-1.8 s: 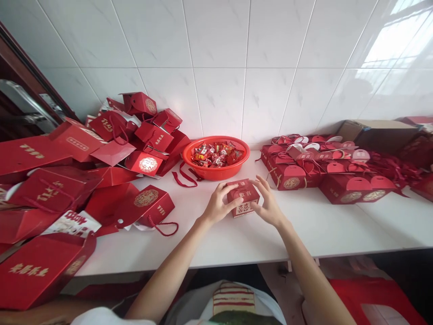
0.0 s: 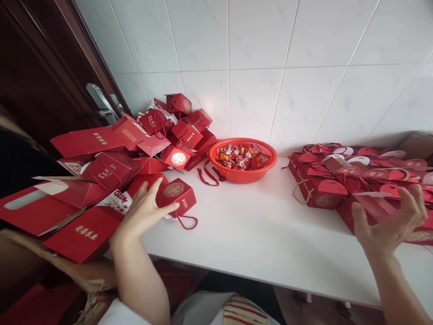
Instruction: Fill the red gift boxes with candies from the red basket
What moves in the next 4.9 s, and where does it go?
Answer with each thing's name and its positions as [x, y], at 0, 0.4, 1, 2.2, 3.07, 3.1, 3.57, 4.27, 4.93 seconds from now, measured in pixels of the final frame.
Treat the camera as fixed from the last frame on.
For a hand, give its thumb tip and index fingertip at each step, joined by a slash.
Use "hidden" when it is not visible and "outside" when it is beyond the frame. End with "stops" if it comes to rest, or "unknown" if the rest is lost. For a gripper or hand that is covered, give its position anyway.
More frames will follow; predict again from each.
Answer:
small red gift box with gold emblem and cord handles: [177, 197] [209, 196] [249, 208] [255, 209] [250, 204] stops
left hand: [176, 201]/[164, 178] [196, 200]/[197, 186] [254, 181]/[247, 189] [242, 205]/[251, 196] [237, 202]/[248, 191] [238, 202]/[248, 190] [248, 207]/[249, 189] [237, 155]/[239, 158] [238, 176]/[244, 171]
right hand: [347, 202]/[398, 184] [261, 209]/[266, 183] [266, 204]/[259, 189] [270, 195]/[270, 193] [274, 196]/[267, 192] [274, 196]/[267, 193] [274, 199]/[264, 194] [285, 189]/[277, 181] [274, 194]/[273, 186]

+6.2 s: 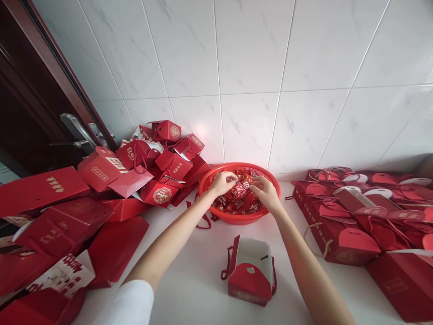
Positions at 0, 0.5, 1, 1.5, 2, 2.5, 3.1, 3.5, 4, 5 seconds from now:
handful of wrapped candies: [249, 185] [251, 185] [260, 179] [264, 182] [257, 181] [269, 177] [267, 179] [268, 180] [261, 182] [258, 182]
right hand: [250, 185]/[251, 182] [252, 185]/[253, 180] [258, 181]/[259, 176] [262, 179]/[264, 174] [252, 181]/[256, 178] [265, 175]/[268, 177] [263, 175]/[264, 176] [265, 175]/[264, 177] [257, 177]/[258, 178] [254, 180]/[256, 181]

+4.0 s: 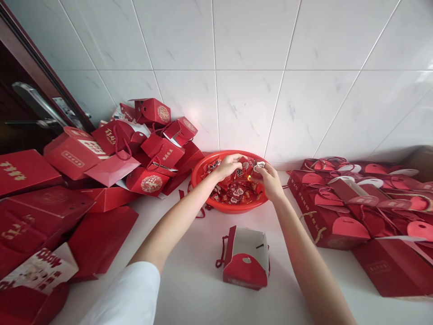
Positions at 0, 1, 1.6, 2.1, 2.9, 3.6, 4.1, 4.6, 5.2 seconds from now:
left hand: [243, 167]/[248, 159] [251, 167]/[252, 163] [243, 204]/[246, 196] [246, 201]/[243, 201] [216, 186]/[220, 184] [220, 196]/[227, 179] [220, 196]/[228, 180] [219, 194]/[230, 180] [231, 173]/[235, 155]
right hand: [254, 166]/[255, 167] [251, 169]/[253, 170] [263, 165]/[263, 166] [263, 164]/[265, 165] [266, 164]/[266, 164] [265, 164]/[266, 165] [264, 164]/[265, 165] stops

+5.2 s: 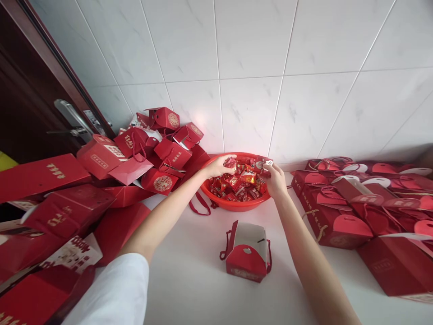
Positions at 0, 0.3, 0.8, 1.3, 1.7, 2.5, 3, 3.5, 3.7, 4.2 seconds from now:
left hand: [235, 173]/[238, 156] [237, 172]/[238, 160] [244, 172]/[243, 160] [242, 169]/[246, 161] [236, 168]/[243, 161] [233, 194]/[234, 192] [232, 191]/[236, 185] [229, 169]/[231, 162] [221, 168]/[226, 161] [232, 195]/[240, 189]
right hand: [263, 164]/[263, 165] [260, 165]/[261, 165] [257, 165]/[258, 166] [253, 166]/[255, 165] [254, 165]/[256, 165] [259, 162]/[261, 164] stops

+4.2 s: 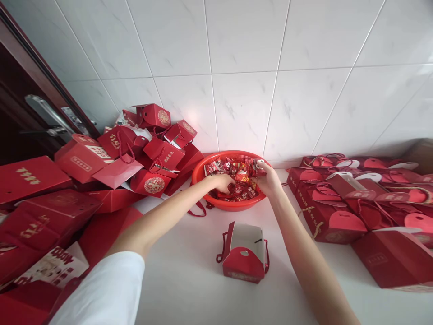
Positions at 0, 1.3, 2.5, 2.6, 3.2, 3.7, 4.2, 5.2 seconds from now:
left hand: [228, 195]/[236, 188] [228, 177]/[232, 171] [237, 173]/[238, 172] [237, 178]/[240, 176] [227, 205]/[235, 209] [229, 201]/[233, 203] [225, 200]/[230, 203] [230, 169]/[226, 173]

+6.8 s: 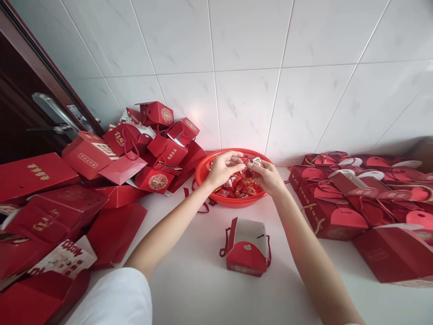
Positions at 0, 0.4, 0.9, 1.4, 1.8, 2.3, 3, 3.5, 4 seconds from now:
small red gift box with gold emblem and cord handles: [247, 246] [247, 246] [245, 246] [248, 245] [247, 245] [247, 248] [250, 250] [255, 250] [265, 244]
handful of wrapped candies: [253, 166] [278, 178] [251, 215] [251, 221] [247, 226] [245, 244] hidden hidden hidden
left hand: [246, 166]/[243, 157] [248, 222]/[244, 224] [241, 240]/[246, 229] [238, 255]/[245, 224] [235, 253]/[245, 223] [239, 252]/[249, 217] [267, 246]/[257, 211] [250, 237]/[256, 229] [261, 246]/[265, 225]
right hand: [246, 163]/[247, 163] [268, 187]/[268, 183] [248, 225]/[254, 224] [247, 232]/[241, 226] [239, 232]/[232, 229] [250, 228]/[239, 222] [257, 264]/[255, 251] [267, 250]/[268, 237] [261, 261]/[287, 235]

